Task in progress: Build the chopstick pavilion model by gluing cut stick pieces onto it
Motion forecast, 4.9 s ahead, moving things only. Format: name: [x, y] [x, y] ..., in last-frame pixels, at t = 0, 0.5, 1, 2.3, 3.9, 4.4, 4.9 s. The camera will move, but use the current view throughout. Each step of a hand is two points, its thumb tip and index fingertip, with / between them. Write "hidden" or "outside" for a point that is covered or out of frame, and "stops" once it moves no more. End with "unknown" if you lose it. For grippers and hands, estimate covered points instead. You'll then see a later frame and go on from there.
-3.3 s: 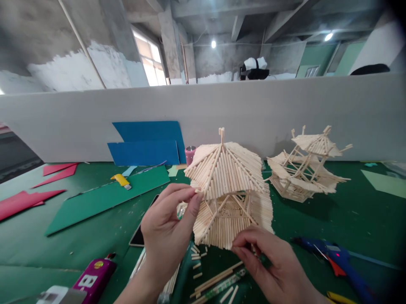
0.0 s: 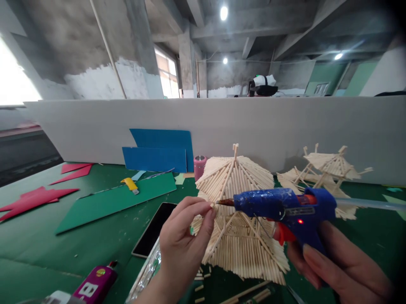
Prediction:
blue hot glue gun: hidden [296, 212] [294, 210] [293, 210] [310, 214] [330, 259] [345, 293]

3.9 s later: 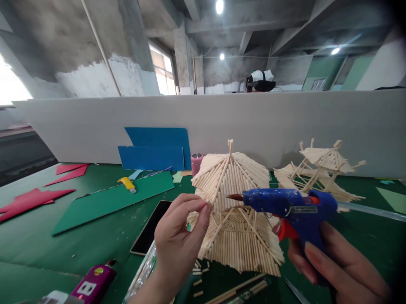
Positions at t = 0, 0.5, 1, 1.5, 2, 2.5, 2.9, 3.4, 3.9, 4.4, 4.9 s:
blue hot glue gun: [301, 208] [325, 250] [347, 287] stops
short cut stick piece: hidden hidden hidden hidden [252, 287] [213, 201] [210, 199] stops

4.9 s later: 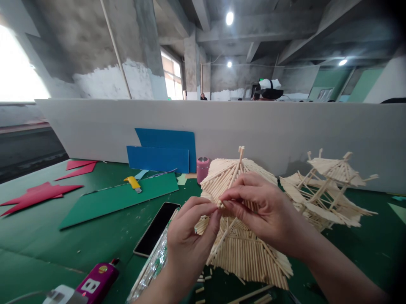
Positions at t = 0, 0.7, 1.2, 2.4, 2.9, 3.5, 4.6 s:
left hand: [218, 217]/[224, 212] [218, 216]/[223, 211] [218, 218]/[222, 212] [247, 285]/[258, 292] unknown
right hand: [230, 203]/[223, 210] [229, 203]/[222, 207] [240, 200]/[228, 196] [264, 290]/[254, 265] outside outside outside

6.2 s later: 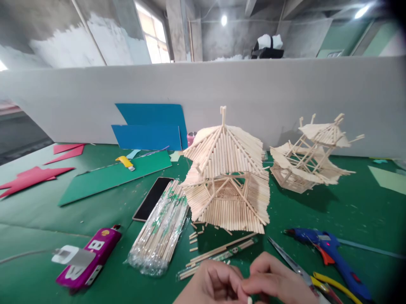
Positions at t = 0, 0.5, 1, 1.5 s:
short cut stick piece: [249, 300] [242, 266] [236, 236] [187, 213]

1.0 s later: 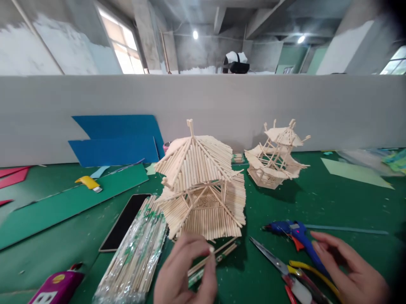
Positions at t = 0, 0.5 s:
short cut stick piece: [211, 249] [163, 233]
left hand: [207, 256]/[213, 256] [160, 240]/[162, 242]

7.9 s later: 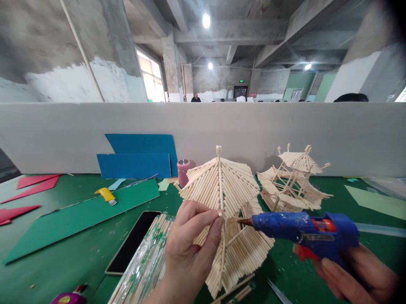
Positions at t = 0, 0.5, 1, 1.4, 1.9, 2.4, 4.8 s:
blue hot glue gun: hidden hidden [317, 269] [320, 270] [318, 257] [316, 234] hidden

